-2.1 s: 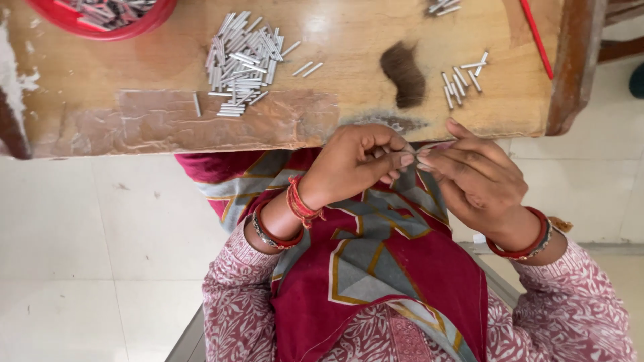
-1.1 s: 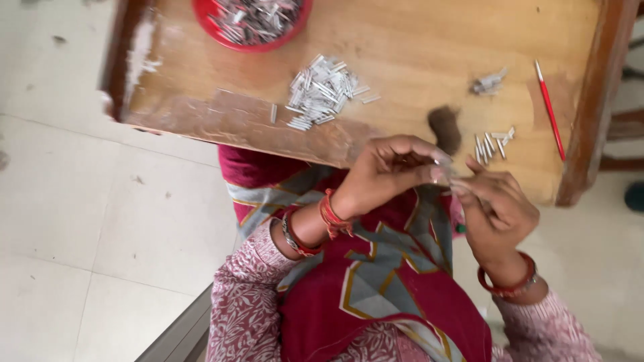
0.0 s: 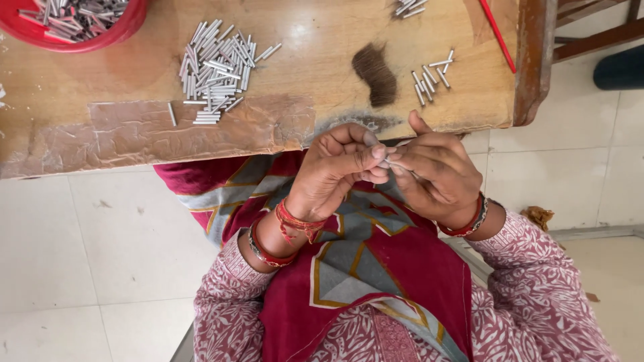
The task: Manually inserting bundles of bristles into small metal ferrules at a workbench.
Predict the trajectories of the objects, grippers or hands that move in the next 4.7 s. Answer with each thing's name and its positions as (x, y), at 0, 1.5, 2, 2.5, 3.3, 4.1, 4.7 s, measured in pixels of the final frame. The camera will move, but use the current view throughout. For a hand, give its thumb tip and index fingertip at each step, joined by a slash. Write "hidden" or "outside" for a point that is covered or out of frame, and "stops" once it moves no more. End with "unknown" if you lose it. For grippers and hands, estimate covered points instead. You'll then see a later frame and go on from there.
dark brown bristle bundle: (375, 74) (375, 74) (375, 74) (375, 74) (378, 99) (373, 83) (369, 76)
small silver metal ferrule: (387, 161) (385, 156) (388, 166) (412, 113) (440, 78) stops
left hand: (371, 150)/(374, 146) (370, 155)/(363, 144) (373, 158)/(370, 151) (371, 110)/(368, 97) (382, 113)/(390, 57) (378, 101)/(382, 54) (352, 132)/(346, 125)
right hand: (396, 157)/(396, 149) (395, 172)/(394, 152) (398, 171)/(392, 153) (424, 127)/(417, 116) (399, 138)/(390, 128) (398, 148)/(392, 140) (386, 157)/(387, 143)

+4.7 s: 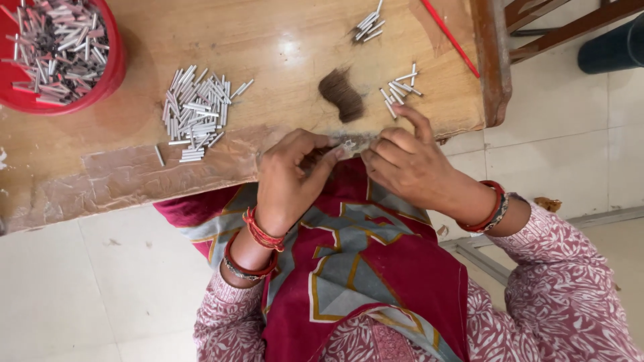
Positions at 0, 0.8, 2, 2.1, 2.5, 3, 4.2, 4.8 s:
small silver metal ferrule: (238, 90) (238, 90) (337, 162) (356, 164) (363, 168) (349, 171) (360, 166) (360, 166)
small tuft of bristles: (361, 154) (370, 169) (366, 163) (369, 167) (374, 170) hidden hidden hidden
left hand: (331, 147)/(325, 141) (362, 169)/(359, 171) (340, 155)/(342, 143) (344, 156)/(346, 149) (349, 159)/(350, 154) (345, 158)/(340, 153) (351, 163)/(350, 158) (350, 164)/(350, 162)
right hand: (369, 168)/(368, 154) (374, 180)/(365, 153) (377, 163)/(372, 156) (377, 164)/(374, 158) (375, 166)/(374, 161) (360, 171)/(356, 164) (371, 170)/(365, 156) (374, 169)/(366, 157)

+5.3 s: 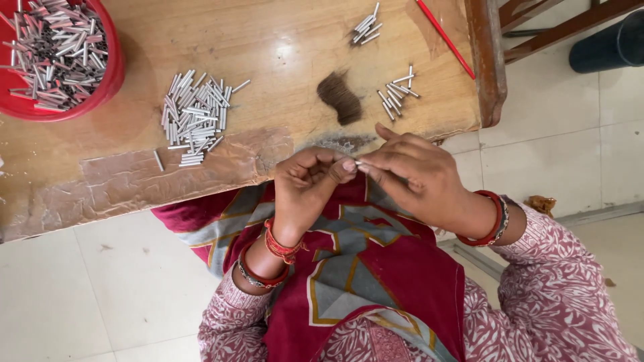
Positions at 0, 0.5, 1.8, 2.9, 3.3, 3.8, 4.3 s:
dark brown bristle bundle: (340, 98) (337, 111) (349, 121) (346, 117) (351, 120) (351, 119) (339, 110)
left hand: (346, 166)/(345, 159) (215, 170)/(203, 161) (320, 151)/(306, 96) (350, 125)/(352, 81) (354, 135)/(355, 66) (351, 127)/(357, 67) (324, 145)/(315, 121)
right hand: (369, 170)/(362, 162) (350, 146)/(332, 83) (405, 138)/(376, 71) (395, 147)/(364, 146) (371, 151)/(368, 150) (373, 159)/(369, 154) (374, 161)/(364, 152)

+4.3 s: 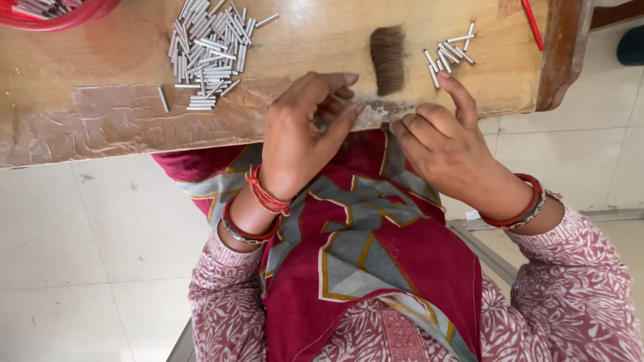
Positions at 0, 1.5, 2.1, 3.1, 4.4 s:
small silver metal ferrule: (267, 20) (258, 28) (382, 130) (393, 140) (400, 150)
small tuft of bristles: (388, 125) (396, 144) (398, 139) hidden hidden
left hand: (356, 109)/(351, 78) (265, 35)/(260, 29) (378, 129)/(384, 111) (377, 129)/(372, 122) (374, 139)/(367, 133)
right hand: (405, 136)/(396, 123) (414, 145)/(408, 136) (412, 139)/(412, 130) (401, 140)/(400, 130) (404, 157)/(403, 138)

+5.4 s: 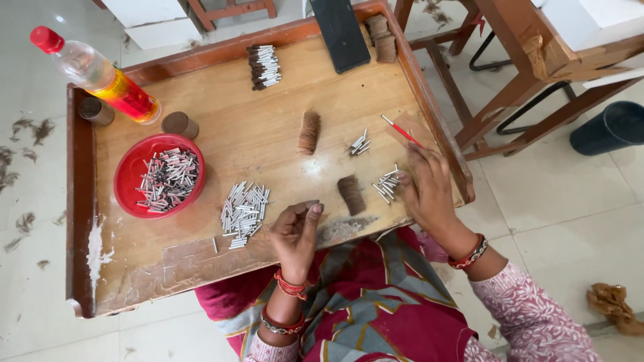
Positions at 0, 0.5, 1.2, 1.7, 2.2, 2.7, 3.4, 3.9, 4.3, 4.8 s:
dark brown bristle bundle: (351, 194) (351, 194) (351, 194) (358, 204) (357, 212) (359, 225) (359, 223) (362, 221) (362, 219) (352, 214)
left hand: (316, 209)/(314, 204) (316, 200)/(315, 203) (319, 207)/(317, 211) (324, 217)/(321, 220) (316, 228)/(320, 203) (349, 243)/(333, 206) (359, 228)/(356, 210) (363, 232)/(356, 200) (365, 233)/(351, 201) (345, 228)/(328, 206)
right hand: (401, 177)/(405, 151) (399, 168)/(408, 145) (402, 177)/(411, 155) (367, 235)/(343, 188) (364, 239)/(346, 202) (391, 227)/(369, 187) (400, 242)/(375, 241) (379, 247)/(376, 244) (380, 245)/(376, 240) (380, 249)/(372, 240)

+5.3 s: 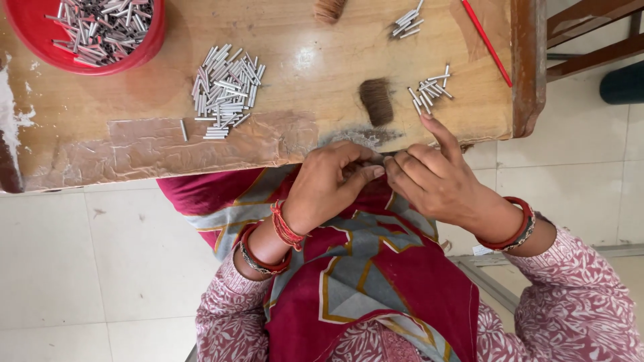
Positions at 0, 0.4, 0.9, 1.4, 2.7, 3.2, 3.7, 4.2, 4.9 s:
dark brown bristle bundle: (376, 102) (376, 102) (376, 102) (376, 102) (376, 102) (376, 102) (376, 102) (376, 102) (382, 121)
small silver metal ferrule: hidden hidden hidden (212, 122) (393, 180) (387, 166) (391, 171) (391, 177) hidden
small tuft of bristles: (383, 161) (387, 169) (382, 179) (383, 178) (398, 180) hidden hidden hidden hidden
left hand: (377, 171)/(374, 158) (383, 173)/(380, 172) (365, 175)/(364, 170) (227, 120)/(217, 120) (378, 172)/(380, 166) (373, 163)/(370, 155) (374, 169)/(371, 161) (379, 172)/(378, 164) (376, 118)/(377, 102)
right hand: (392, 173)/(391, 160) (394, 186)/(393, 159) (402, 178)/(387, 171) (400, 172)/(391, 169) (402, 179)/(401, 171) (394, 168)/(392, 158) (392, 179)/(393, 147) (404, 181)/(395, 166) (423, 145)/(394, 138)

